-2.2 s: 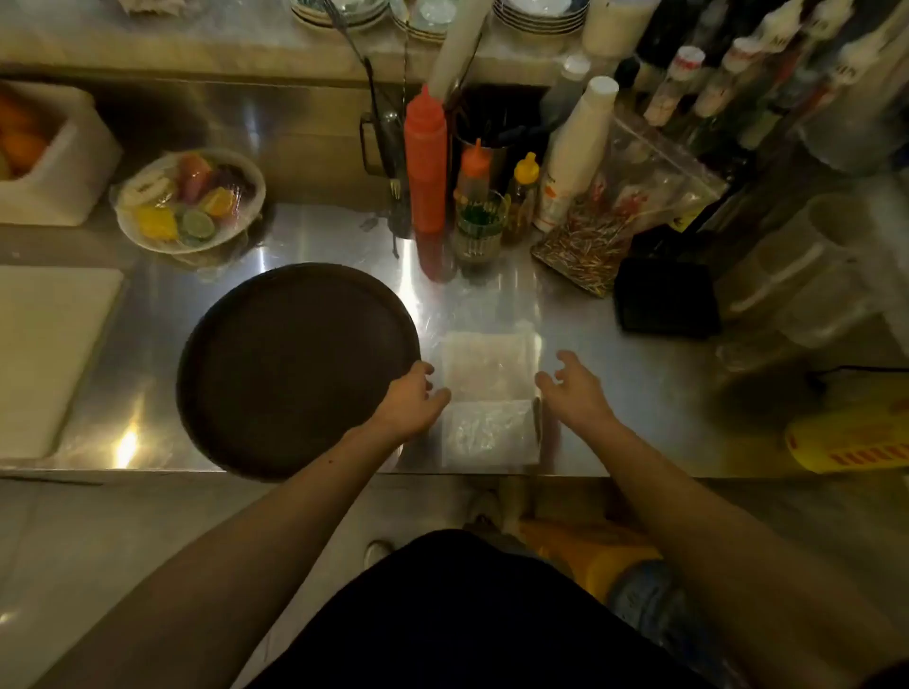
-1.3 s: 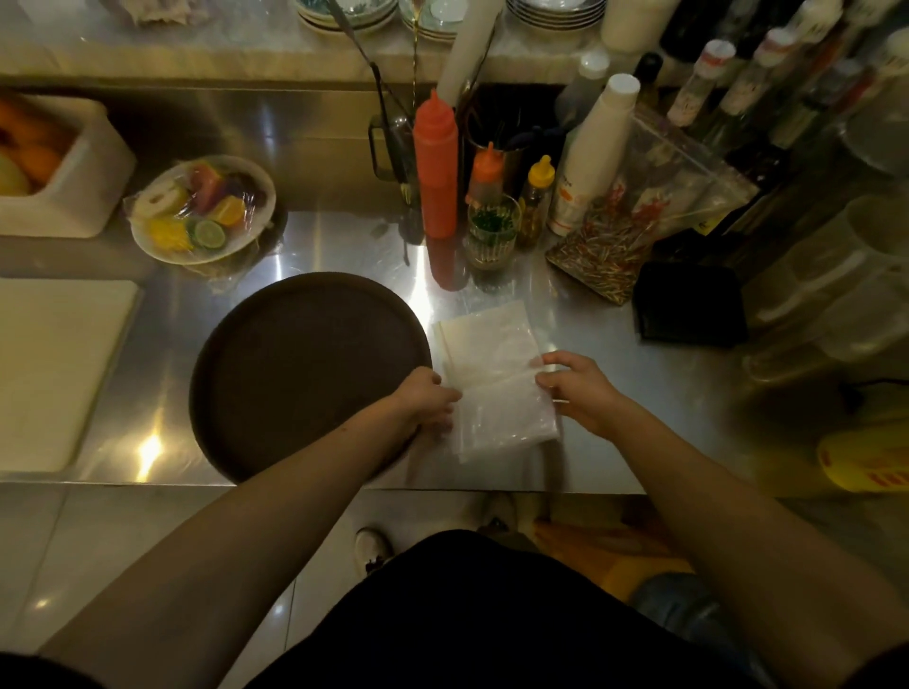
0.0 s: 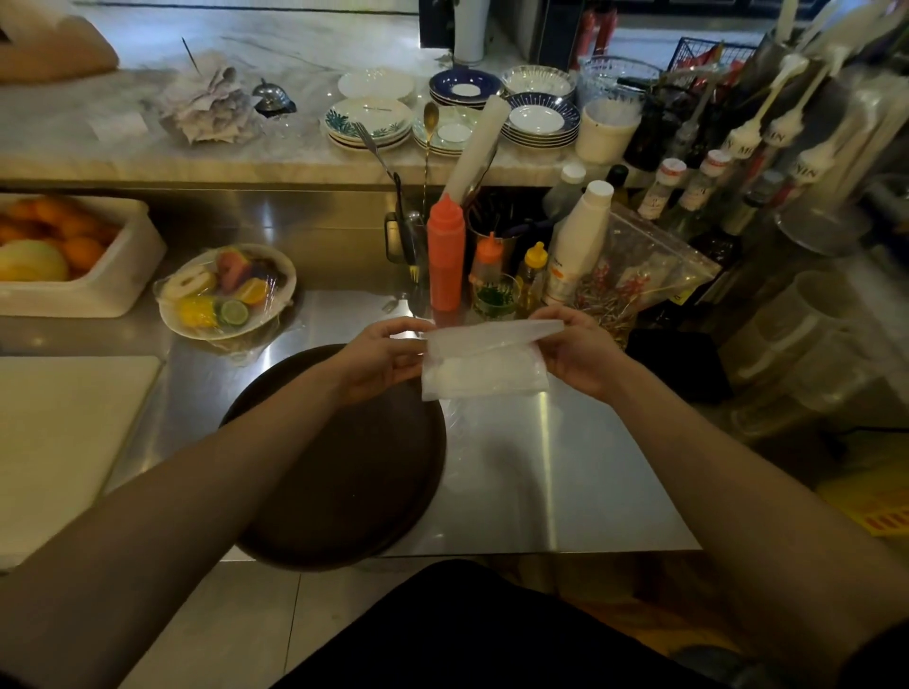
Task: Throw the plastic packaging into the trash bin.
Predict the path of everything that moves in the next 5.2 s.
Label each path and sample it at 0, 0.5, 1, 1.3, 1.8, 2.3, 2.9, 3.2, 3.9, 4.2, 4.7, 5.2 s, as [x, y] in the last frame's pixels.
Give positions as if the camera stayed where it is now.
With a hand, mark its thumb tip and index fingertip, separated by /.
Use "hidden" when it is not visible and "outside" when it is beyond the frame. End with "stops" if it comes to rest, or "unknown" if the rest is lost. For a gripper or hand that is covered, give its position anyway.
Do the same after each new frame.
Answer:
clear plastic packaging: [486, 359] [494, 341] [475, 314] [472, 306] [462, 287] [431, 255] [233, 321] [44, 408] outside outside hidden outside
left hand: [425, 346]/[437, 332] [435, 317]/[442, 312] [412, 299]/[418, 271] [422, 294]/[431, 280] [444, 286]/[452, 279] [393, 273]/[395, 263] [84, 371]/[87, 343] outside outside unknown
right hand: [530, 334]/[528, 322] [540, 307]/[533, 301] [508, 287]/[511, 257] [496, 269]/[490, 245] [476, 232]/[472, 205] [450, 231]/[454, 213] [216, 300]/[209, 275] outside outside outside unknown

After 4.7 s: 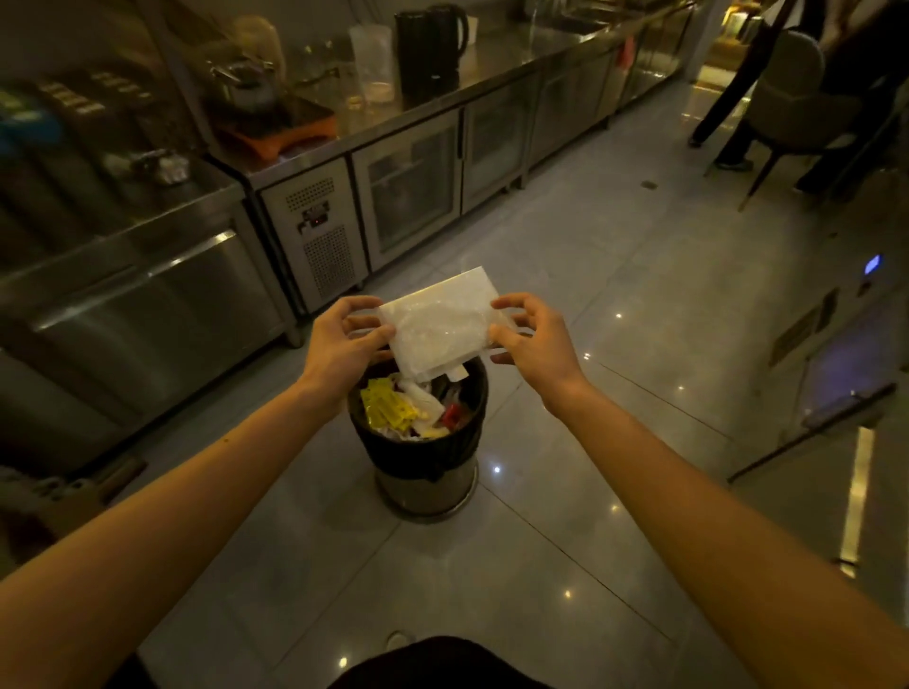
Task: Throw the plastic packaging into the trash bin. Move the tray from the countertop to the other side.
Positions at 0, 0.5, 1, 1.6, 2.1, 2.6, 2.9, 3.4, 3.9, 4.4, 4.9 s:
clear plastic packaging: [443, 324] [406, 326] [405, 317] [403, 393] [403, 393] [403, 393] [403, 393] [403, 393] hidden hidden hidden
left hand: [389, 329]/[380, 307] [336, 313]/[325, 290] [365, 278]/[358, 259] [374, 268]/[359, 260] [369, 237]/[363, 234] [427, 226]/[423, 215] [499, 230]/[505, 217] [688, 395]/[711, 379] outside outside outside
right hand: [490, 329]/[491, 306] [413, 305]/[411, 284] [432, 267]/[427, 249] [427, 251]/[433, 235] [418, 226]/[427, 211] [466, 218]/[475, 199] [543, 236]/[563, 216] [761, 457]/[829, 449] outside outside outside

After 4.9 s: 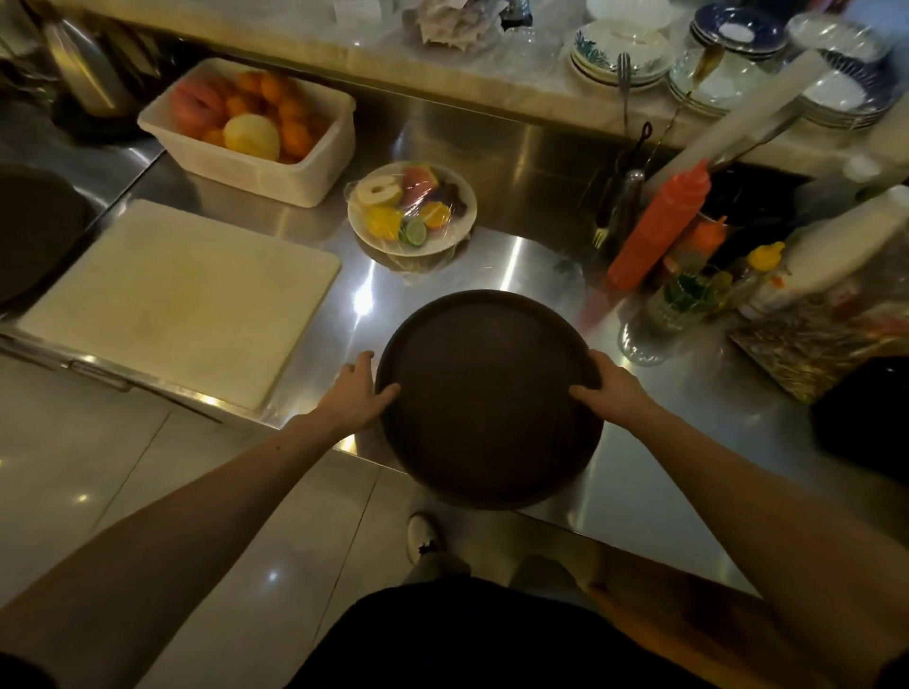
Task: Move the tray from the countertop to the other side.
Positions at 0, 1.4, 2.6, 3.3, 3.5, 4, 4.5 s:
round dark brown tray: [489, 399] [493, 366] [141, 493] outside outside outside outside
left hand: [400, 386]/[370, 354] [414, 365]/[372, 342] outside outside outside outside outside
right hand: [568, 392]/[586, 355] [584, 348]/[603, 325] [264, 390]/[278, 346] [97, 310]/[113, 275] [74, 276]/[91, 244] [3, 260]/[22, 228] outside

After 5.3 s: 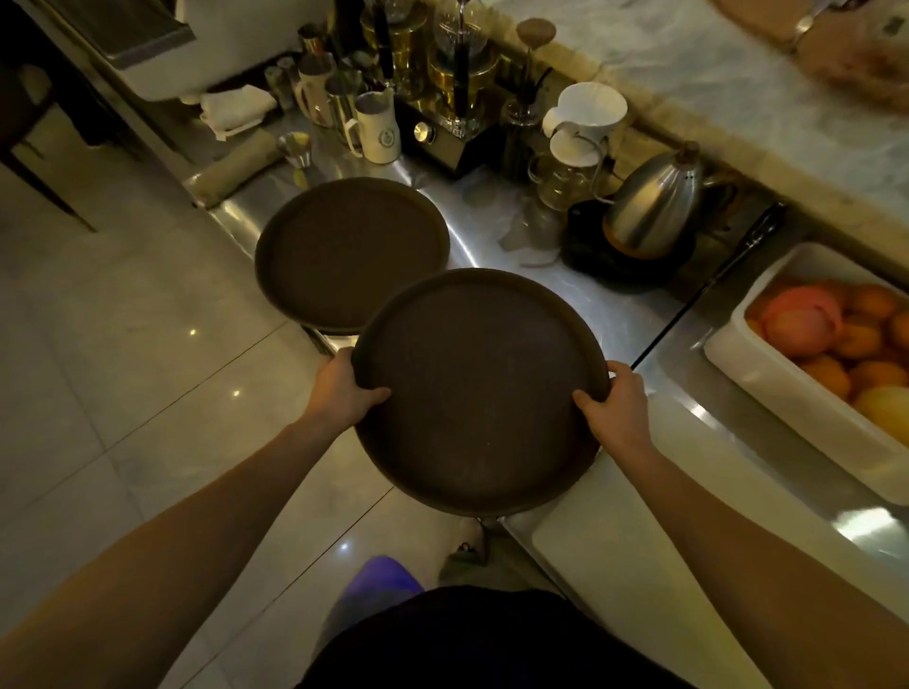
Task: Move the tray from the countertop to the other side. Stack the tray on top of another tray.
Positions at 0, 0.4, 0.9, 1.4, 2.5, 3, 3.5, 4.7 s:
left hand: [391, 389]/[358, 352] [401, 381]/[378, 356] [400, 373]/[382, 357] [402, 376]/[386, 364] [370, 348]/[348, 323] [225, 315]/[211, 296] [182, 277]/[173, 262] [279, 239]/[270, 240]
right hand: [573, 391]/[598, 368] [576, 386]/[600, 365] [580, 388]/[601, 370] [582, 390]/[596, 378] [508, 345]/[529, 310] [365, 308]/[388, 270] [328, 275]/[354, 240] [408, 259]/[444, 238]

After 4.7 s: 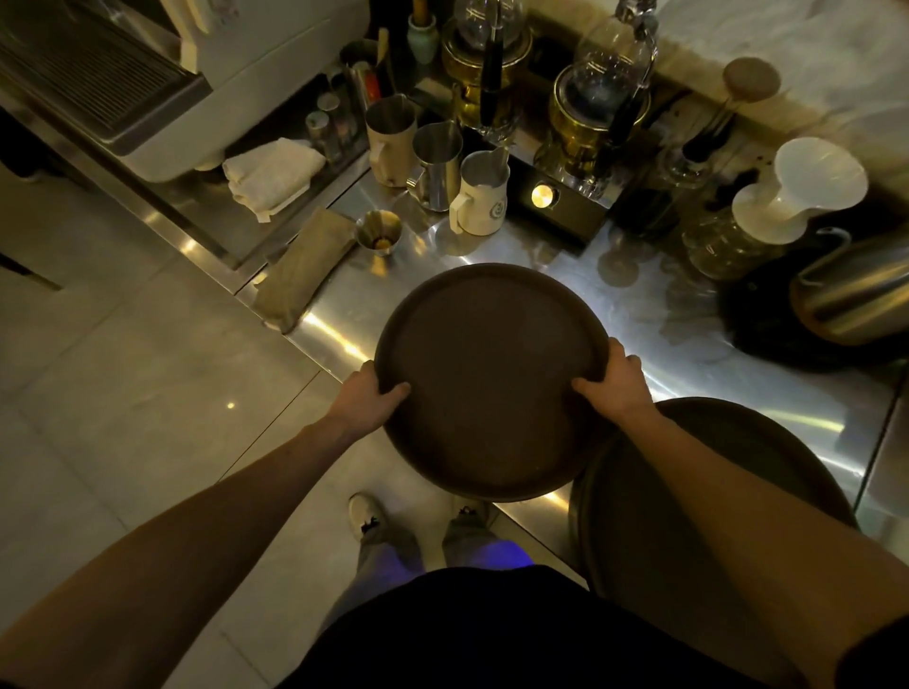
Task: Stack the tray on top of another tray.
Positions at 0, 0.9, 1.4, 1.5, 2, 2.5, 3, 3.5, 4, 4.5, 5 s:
round dark brown tray: [493, 381] [478, 331] [477, 332] [482, 337] [505, 379] [592, 460] [684, 503] [689, 518] [693, 538] [694, 538] [697, 529]
left hand: [407, 382]/[382, 373] [384, 338]/[349, 313] [378, 324]/[342, 305] [380, 325]/[347, 306] [395, 342]/[376, 325] [485, 386]/[470, 354] [589, 431]/[561, 404] [607, 456]/[570, 434] [605, 472]/[576, 446] [629, 466]/[587, 444] [627, 457]/[588, 433]
right hand: [569, 381]/[601, 343] [571, 336]/[591, 311] [581, 325]/[600, 300] [590, 329]/[611, 303] [640, 412]/[686, 383] [746, 550]/[792, 524] [815, 589]/[843, 562] [806, 596]/[812, 568] [820, 612]/[832, 607] [809, 602]/[805, 588] [807, 585]/[833, 583]

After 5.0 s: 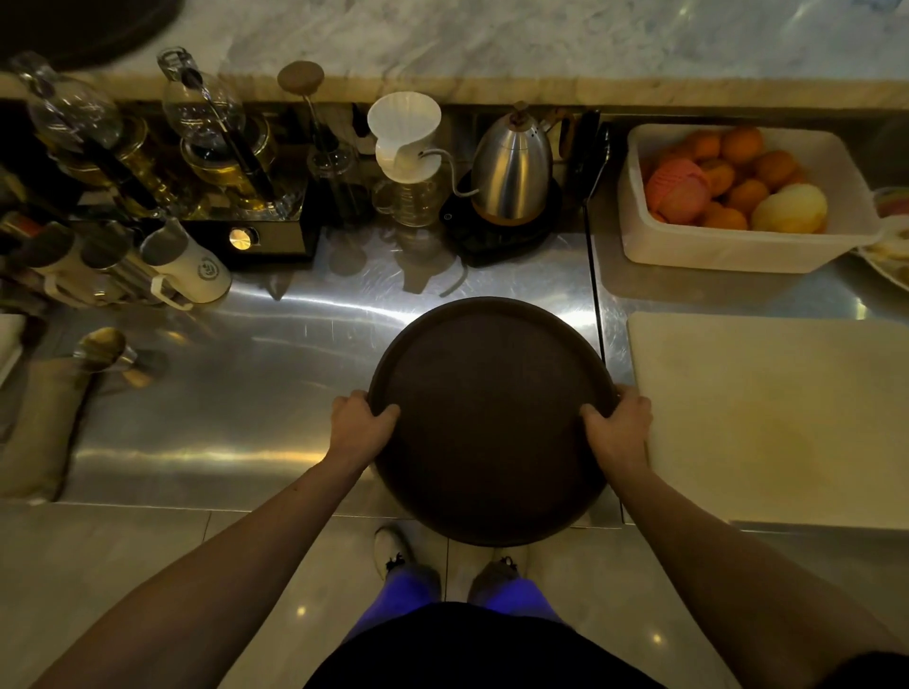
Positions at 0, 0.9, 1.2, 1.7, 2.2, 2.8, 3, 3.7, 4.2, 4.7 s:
round dark brown tray: [491, 420] [491, 409] [456, 381] [162, 317] outside outside outside outside [77, 15] [77, 17]
left hand: [399, 403]/[378, 403] [394, 388]/[371, 371] [335, 369]/[309, 350] outside outside outside outside outside outside outside
right hand: [579, 407]/[604, 393] [590, 382]/[595, 369] [561, 338]/[571, 314] [316, 230]/[329, 180] outside outside outside outside outside outside

